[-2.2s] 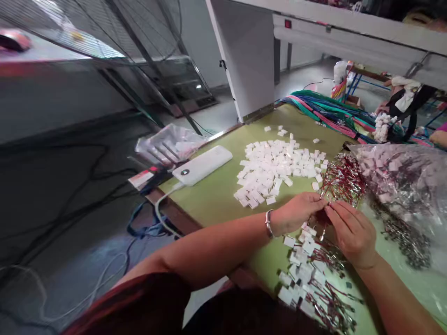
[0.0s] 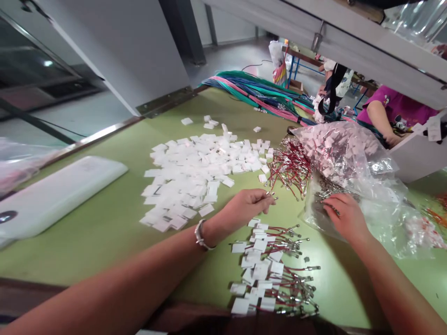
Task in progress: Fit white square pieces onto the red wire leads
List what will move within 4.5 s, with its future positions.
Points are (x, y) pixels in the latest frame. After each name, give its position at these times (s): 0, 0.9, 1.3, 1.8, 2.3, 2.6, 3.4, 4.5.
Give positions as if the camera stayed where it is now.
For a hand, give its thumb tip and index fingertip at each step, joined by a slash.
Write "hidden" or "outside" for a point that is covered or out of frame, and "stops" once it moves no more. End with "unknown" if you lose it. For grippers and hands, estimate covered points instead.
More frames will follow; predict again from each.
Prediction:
red wire lead with metal terminals: (271, 196) (256, 200) (264, 210) (269, 206) (260, 213) (260, 213) hidden hidden
left hand: (274, 200)/(265, 213) (277, 203)/(272, 215) (269, 208)/(275, 215) (273, 204)/(273, 210) (269, 190)/(271, 198) (276, 203)/(276, 213) (266, 222)/(267, 225) (274, 200)/(272, 204)
right hand: (328, 206)/(323, 203) (286, 203)/(283, 204) (282, 209)/(285, 219) (318, 192)/(319, 196) (325, 193)/(326, 195) (296, 201)/(292, 201) (284, 218)/(282, 226) (315, 195)/(317, 196)

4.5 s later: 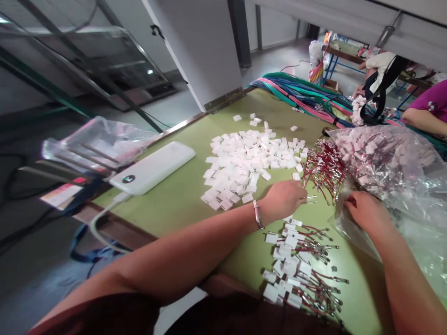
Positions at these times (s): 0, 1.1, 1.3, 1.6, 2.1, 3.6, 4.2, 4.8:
red wire lead with metal terminals: (306, 189) (310, 205) (309, 210) (310, 216) (307, 230) (302, 198) (305, 193) (303, 190)
left hand: (305, 200)/(302, 203) (308, 207)/(304, 216) (304, 209)/(300, 216) (304, 216)/(303, 219) (310, 230)/(299, 232) (310, 192)/(311, 200) (306, 194)/(302, 205) (307, 194)/(305, 201)
right hand: (346, 202)/(348, 204) (317, 208)/(312, 213) (316, 214)/(310, 218) (315, 216)/(315, 229) (332, 196)/(335, 200) (322, 205)/(320, 209) (352, 200)/(352, 203) (356, 197)/(357, 201)

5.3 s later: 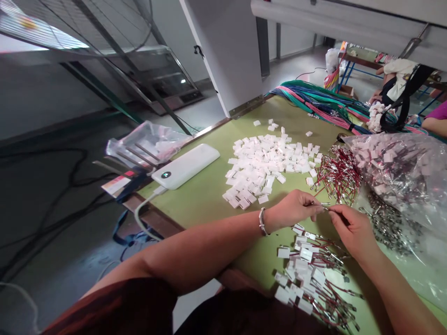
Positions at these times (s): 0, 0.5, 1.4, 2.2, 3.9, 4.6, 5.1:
red wire lead with metal terminals: (322, 206) (325, 207) (318, 208) (317, 216) stops
red wire lead with metal terminals: hidden hidden hidden hidden hidden (323, 189) (314, 186)
left hand: (324, 209)/(320, 218) (323, 201)/(323, 209) (319, 201)/(335, 180) (317, 196)/(315, 202) unknown
right hand: (331, 214)/(327, 214) (331, 213)/(328, 218) (328, 214)/(323, 216) (370, 206)/(371, 212) (366, 203)/(366, 205) (378, 202)/(376, 204) (356, 206)/(351, 210)

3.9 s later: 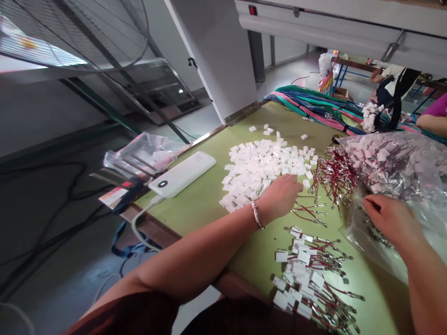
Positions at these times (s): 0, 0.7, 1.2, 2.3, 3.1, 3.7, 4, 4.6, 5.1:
red wire lead with metal terminals: hidden (319, 190) (310, 188) (314, 190) (325, 212) (315, 215) (315, 215) hidden hidden
red wire lead with metal terminals: hidden hidden hidden hidden hidden hidden (323, 186) (324, 202) (329, 217)
right hand: (363, 203)/(363, 204) (374, 201)/(372, 203) (352, 206)/(348, 210) (365, 209)/(366, 209) (331, 217)/(330, 225) (344, 208)/(339, 209) (373, 218)/(370, 217) (346, 208)/(343, 210) (333, 218)/(334, 227)

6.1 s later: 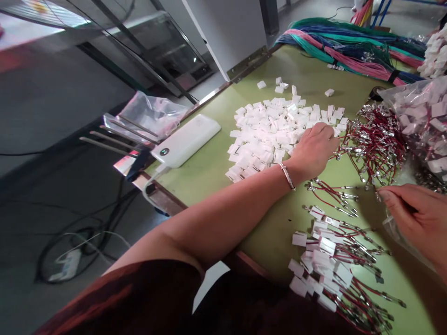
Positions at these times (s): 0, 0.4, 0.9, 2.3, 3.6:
red wire lead with metal terminals: (339, 149) (343, 146) (347, 154) (357, 170) (366, 192)
left hand: (329, 149)/(333, 151) (339, 147)/(340, 154) (341, 160)/(349, 149) (354, 164)/(354, 174) (362, 193)/(359, 197)
right hand: (388, 197)/(377, 195) (393, 195)/(382, 193) (433, 203)/(436, 204) (417, 191)/(414, 188) (377, 201)/(370, 203)

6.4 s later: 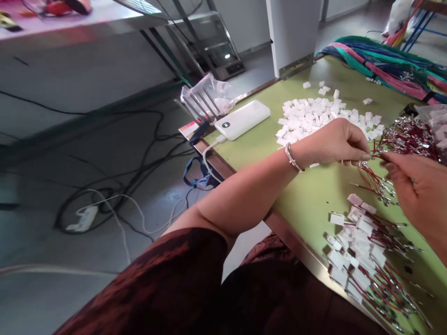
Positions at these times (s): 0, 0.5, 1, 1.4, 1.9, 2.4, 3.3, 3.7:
red wire lead with metal terminals: (376, 155) (388, 174) (386, 176) (389, 179) (387, 177) (388, 179) (388, 184) (386, 182)
white square plastic piece: hidden hidden (316, 167) (339, 166) (372, 166) (379, 171) (381, 179) (380, 180)
left hand: (370, 153)/(369, 159) (315, 160)/(315, 161) (335, 155)/(327, 157) (323, 169)/(323, 170) (375, 174)/(368, 169) (380, 173)/(382, 173) (384, 183)/(381, 181) (381, 180)/(377, 182)
right hand: (396, 170)/(384, 156) (399, 183)/(394, 182) (397, 185)/(392, 182) (398, 187)/(393, 184) (400, 185)/(393, 186) (398, 185)/(392, 190) (392, 189)/(392, 205) (390, 189)/(390, 205)

